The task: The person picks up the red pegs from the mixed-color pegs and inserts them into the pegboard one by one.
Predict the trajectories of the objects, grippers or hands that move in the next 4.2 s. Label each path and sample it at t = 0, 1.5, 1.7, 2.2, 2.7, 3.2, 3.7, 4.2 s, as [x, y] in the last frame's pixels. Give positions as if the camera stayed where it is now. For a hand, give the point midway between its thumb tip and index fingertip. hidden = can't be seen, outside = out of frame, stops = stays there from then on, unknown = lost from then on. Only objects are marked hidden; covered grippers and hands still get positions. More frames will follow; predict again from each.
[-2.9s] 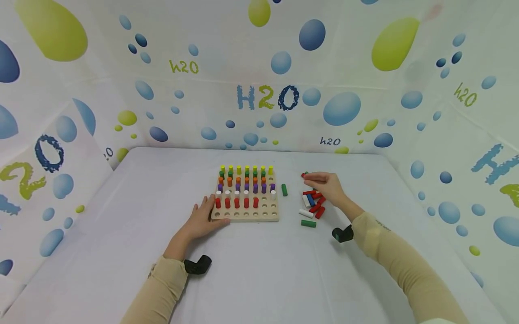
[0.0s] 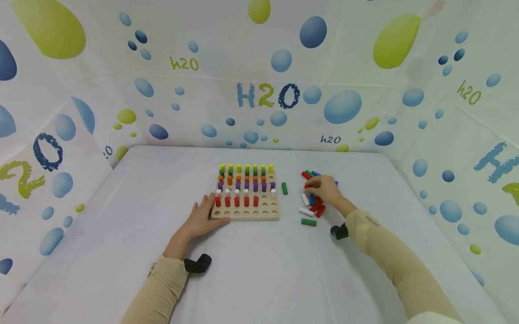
red peg: [307, 190] [302, 181] [298, 181] [289, 181] [278, 184] [269, 187] [265, 194] [264, 200]
right hand: [299, 188] [297, 177] [294, 178] [283, 177] [272, 180] [264, 183] [259, 190] [259, 196]

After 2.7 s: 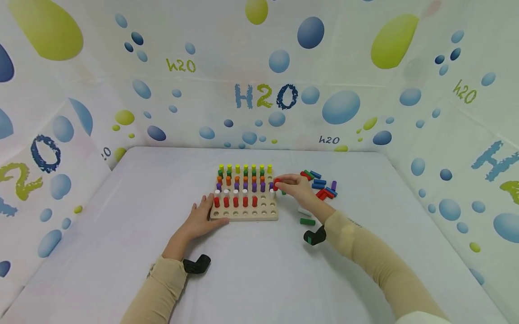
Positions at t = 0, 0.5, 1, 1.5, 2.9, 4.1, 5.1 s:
red peg: [277, 184] [268, 187] [264, 194] [263, 201] stops
right hand: [270, 181] [262, 183] [258, 191] [257, 196] [261, 195] [284, 170] [294, 165]

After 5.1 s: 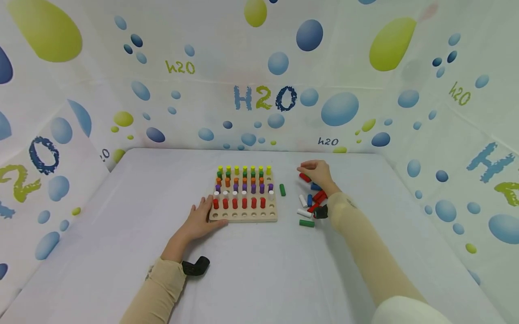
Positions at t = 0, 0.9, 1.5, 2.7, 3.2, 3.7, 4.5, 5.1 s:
red peg: [304, 177] [304, 177] [302, 179] [306, 174] [301, 172] [291, 173] [279, 178] [275, 186]
right hand: [293, 167] [295, 172] [293, 181] [298, 171] [294, 169] [285, 168] [274, 174] [269, 182]

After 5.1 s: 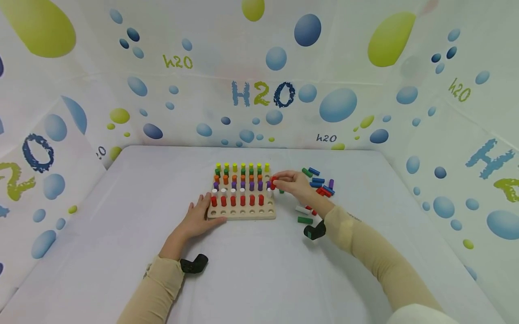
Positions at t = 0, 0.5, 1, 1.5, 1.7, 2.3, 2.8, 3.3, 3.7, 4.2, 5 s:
red peg: [273, 183] [270, 192] [270, 197] stops
right hand: [267, 179] [264, 188] [264, 193] [264, 196] [263, 197] [266, 194] [271, 190] [282, 189] [292, 191] [304, 193] [308, 201]

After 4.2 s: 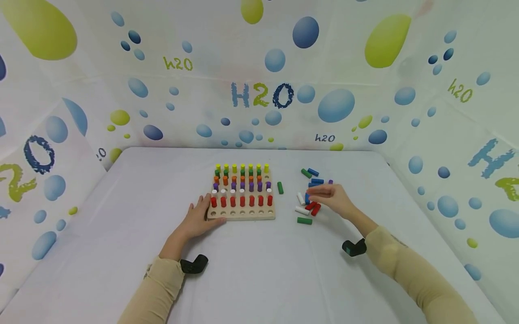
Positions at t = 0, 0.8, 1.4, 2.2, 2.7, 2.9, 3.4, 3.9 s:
red peg: [315, 210] [315, 210] [315, 210] [317, 212] [317, 210] [315, 206] [308, 196] [297, 194]
right hand: [303, 194] [307, 202] [306, 211] [310, 217] [309, 213] [307, 208] [302, 194] [291, 191]

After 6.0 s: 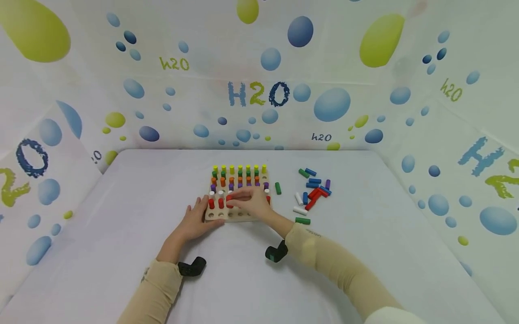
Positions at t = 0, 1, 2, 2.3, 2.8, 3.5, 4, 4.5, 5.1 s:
red peg: [230, 201] [212, 208] [209, 209] stops
right hand: [222, 198] [205, 208] [202, 208] [203, 208] [203, 211] [215, 203] [237, 196] [266, 190] [294, 188]

